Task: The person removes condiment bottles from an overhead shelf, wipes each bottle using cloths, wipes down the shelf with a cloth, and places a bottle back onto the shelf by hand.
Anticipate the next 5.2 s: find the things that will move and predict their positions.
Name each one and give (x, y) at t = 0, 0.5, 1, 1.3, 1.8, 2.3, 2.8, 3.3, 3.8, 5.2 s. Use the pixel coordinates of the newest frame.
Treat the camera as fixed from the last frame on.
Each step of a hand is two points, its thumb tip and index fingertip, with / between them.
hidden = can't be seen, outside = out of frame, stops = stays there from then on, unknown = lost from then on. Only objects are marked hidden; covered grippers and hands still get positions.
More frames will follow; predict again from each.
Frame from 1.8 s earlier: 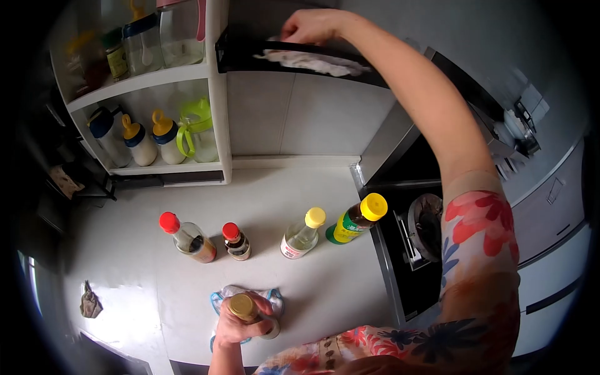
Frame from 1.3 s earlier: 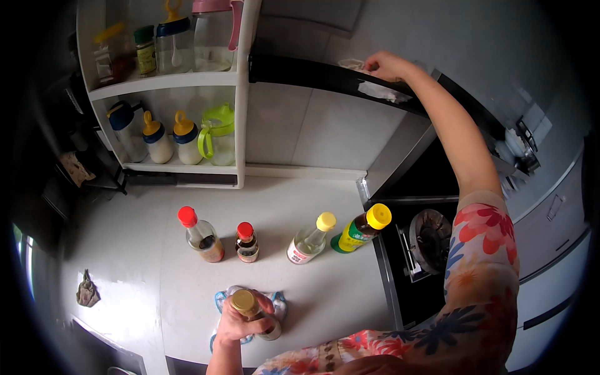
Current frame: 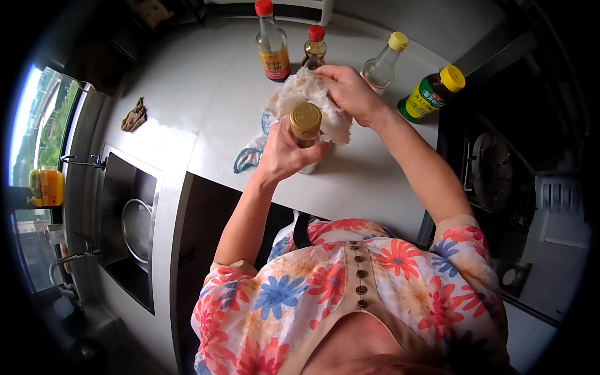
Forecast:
gold-capped glass soy sauce bottle: (306, 142) (303, 148) (323, 130) (359, 72) (333, 72) (332, 100) (325, 89) (327, 104) (276, 85) (315, 78)
stained white rag: (309, 96) (346, 148) stops
white cloth with blue trim: (257, 150) (257, 150) (266, 133) (273, 109) (297, 85) (280, 142) (300, 125) (296, 147) (267, 103) (310, 136)
left hand: (324, 145)/(319, 124) (288, 166)/(294, 127) (284, 100)/(284, 100) (324, 131)/(337, 95) (342, 112)/(322, 75) (322, 129)/(334, 107) (337, 132)/(320, 95) (330, 141)/(335, 113) (266, 85)/(274, 68) (332, 130)/(323, 97)
right hand: (310, 82)/(301, 85) (300, 161)/(298, 121) (324, 92)/(327, 93) (340, 62)/(341, 66) (312, 62)/(316, 60) (327, 66)/(328, 63) (327, 41)/(332, 35) (328, 51)/(328, 49) (330, 149)/(327, 127) (333, 156)/(328, 134)

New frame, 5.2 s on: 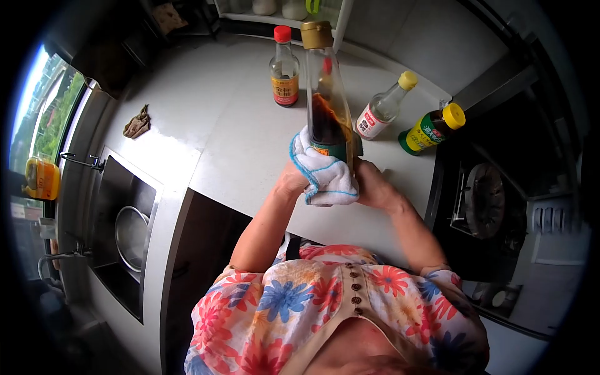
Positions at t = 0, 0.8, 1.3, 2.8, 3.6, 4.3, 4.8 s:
gold-capped glass soy sauce bottle: (328, 112) (358, 137) (341, 127) (340, 127) (323, 132) (247, 132) (288, 133)
white cloth with blue trim: (324, 172) (328, 200) (324, 143) (319, 154) (291, 184) (286, 156) (284, 100)
left hand: (341, 165)/(333, 131) (347, 192)/(357, 164) (352, 151)/(339, 123) (330, 142)/(329, 119) (315, 173)/(308, 117) (267, 158)/(248, 141) (309, 163)/(289, 143)
right hand: (339, 189)/(336, 167) (374, 84)/(356, 64) (323, 130)/(327, 108) (345, 92)/(338, 87) (344, 93)/(331, 82) (296, 136)/(294, 133) (269, 102)/(274, 80)

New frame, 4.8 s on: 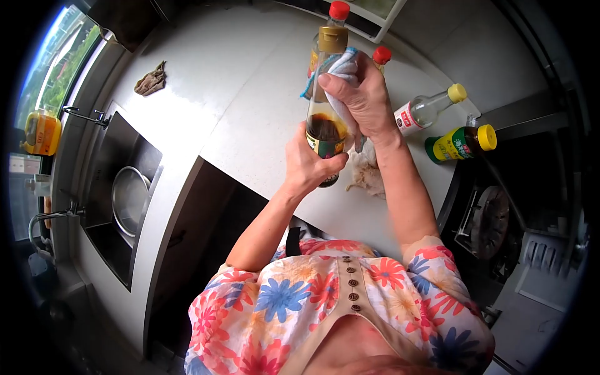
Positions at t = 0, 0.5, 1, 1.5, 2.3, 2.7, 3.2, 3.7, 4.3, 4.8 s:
gold-capped glass soy sauce bottle: (326, 117) (340, 112) (313, 68) (396, 50) hidden hidden hidden hidden hidden hidden
white cloth with blue trim: (344, 84) (361, 73) (318, 152) (321, 167) (321, 167) (321, 167) (321, 167) (321, 167) (321, 167) (324, 163)
left hand: (344, 155)/(324, 129) (352, 152)/(339, 127) (326, 108)/(305, 81) (393, 103)/(370, 57) (344, 140)/(348, 135) stops
right hand: (323, 82)/(329, 58) (344, 72)/(331, 63) (324, 137)/(325, 125) (373, 52)/(400, 19) unknown

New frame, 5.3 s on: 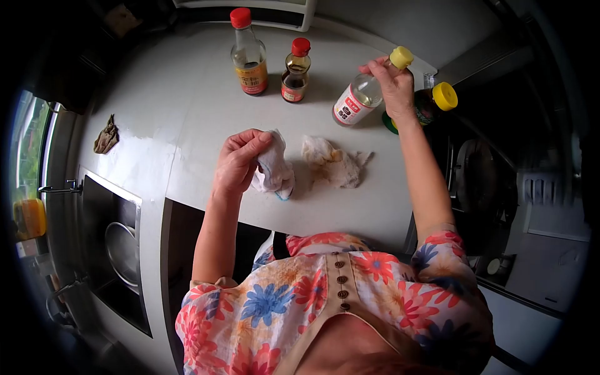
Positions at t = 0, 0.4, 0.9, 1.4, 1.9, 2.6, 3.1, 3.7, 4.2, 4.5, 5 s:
white cloth with blue trim: (272, 167) (280, 147) (299, 177) (283, 197) (316, 205) (345, 144) (346, 174) (329, 128) (385, 112) (417, 108) (376, 129)
clear vinegar bottle with pale yellow cap: (365, 93) (342, 126) (309, 122) (285, 131) (287, 133) (291, 127) (343, 146) (309, 106) (341, 140) (348, 147) (350, 100)
left hand: (266, 135)/(268, 142) (268, 132)/(260, 125) (293, 190)/(303, 175) (288, 190)/(296, 182) (325, 194)/(336, 190) (311, 151)/(280, 116) (324, 231)/(340, 164) (324, 142)/(305, 121) (339, 191)/(343, 150) (340, 185)/(330, 152) (362, 147)/(333, 113)
right hand: (369, 65)/(372, 66) (348, 96)/(350, 95) (303, 100)/(306, 99) (262, 126)/(270, 114) (306, 188)/(298, 173) (328, 158)/(332, 146) (321, 126)/(318, 116) (309, 136)/(316, 116) (361, 99)/(362, 87) (393, 97)/(393, 77) (344, 115)/(351, 100)

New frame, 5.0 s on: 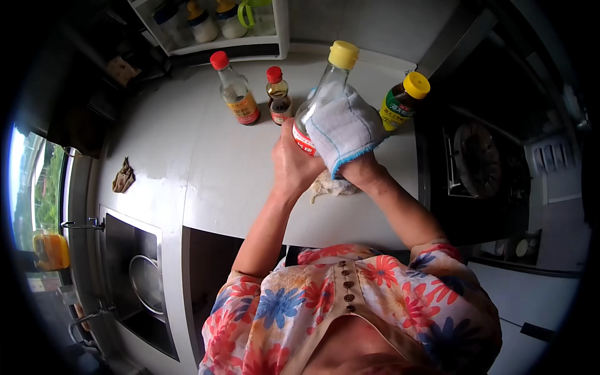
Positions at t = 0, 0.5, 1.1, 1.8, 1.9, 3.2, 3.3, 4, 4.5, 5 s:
white cloth with blue trim: (344, 129) (363, 144) (348, 167) (340, 224) (347, 161) (284, 200) (288, 205) (291, 201) stops
clear vinegar bottle with pale yellow cap: (320, 111) (324, 124) (301, 117) (351, 161) (323, 134) (210, 116) (209, 109) outside outside outside
left hand: (339, 149)/(309, 125) (341, 165)/(336, 132) (319, 128)/(306, 87) (320, 129)/(336, 105) (322, 118)/(325, 98) (187, 91)/(187, 74) (202, 87)/(196, 72) (279, 79)/(261, 46) (265, 174)/(267, 168) (270, 171)/(271, 165)
right hand: (314, 123)/(317, 109) (331, 141)/(337, 123) (320, 171)/(326, 148) (343, 180)/(333, 172) (331, 171)/(321, 158) (276, 204)/(275, 195) (281, 203)/(287, 194) outside unknown

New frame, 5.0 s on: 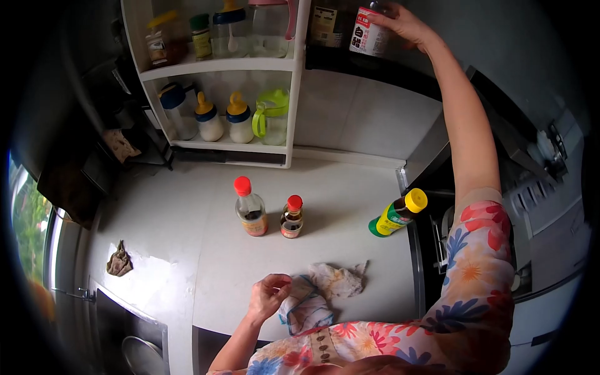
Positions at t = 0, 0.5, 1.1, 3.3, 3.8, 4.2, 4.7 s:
white cloth with blue trim: (306, 305) (306, 305) (306, 305) (423, 211) (415, 222) (421, 220) (412, 265)
green and yellow oyster sauce bottle: (397, 214) (397, 214) (397, 214) (396, 217) (397, 209) (396, 222) (394, 236)
left hand: (288, 286)/(289, 280) (284, 289)/(286, 283) (243, 248)/(238, 240) (412, 227)/(410, 208) (413, 218)/(405, 205) (413, 219)/(402, 209) (405, 237)/(406, 217)
right hand: (369, 19)/(389, 10) (365, 18)/(379, 19) (319, 263)/(317, 253) (415, 205)/(416, 189) (415, 207)/(414, 199) (411, 210)/(411, 204) (415, 234)/(395, 237)

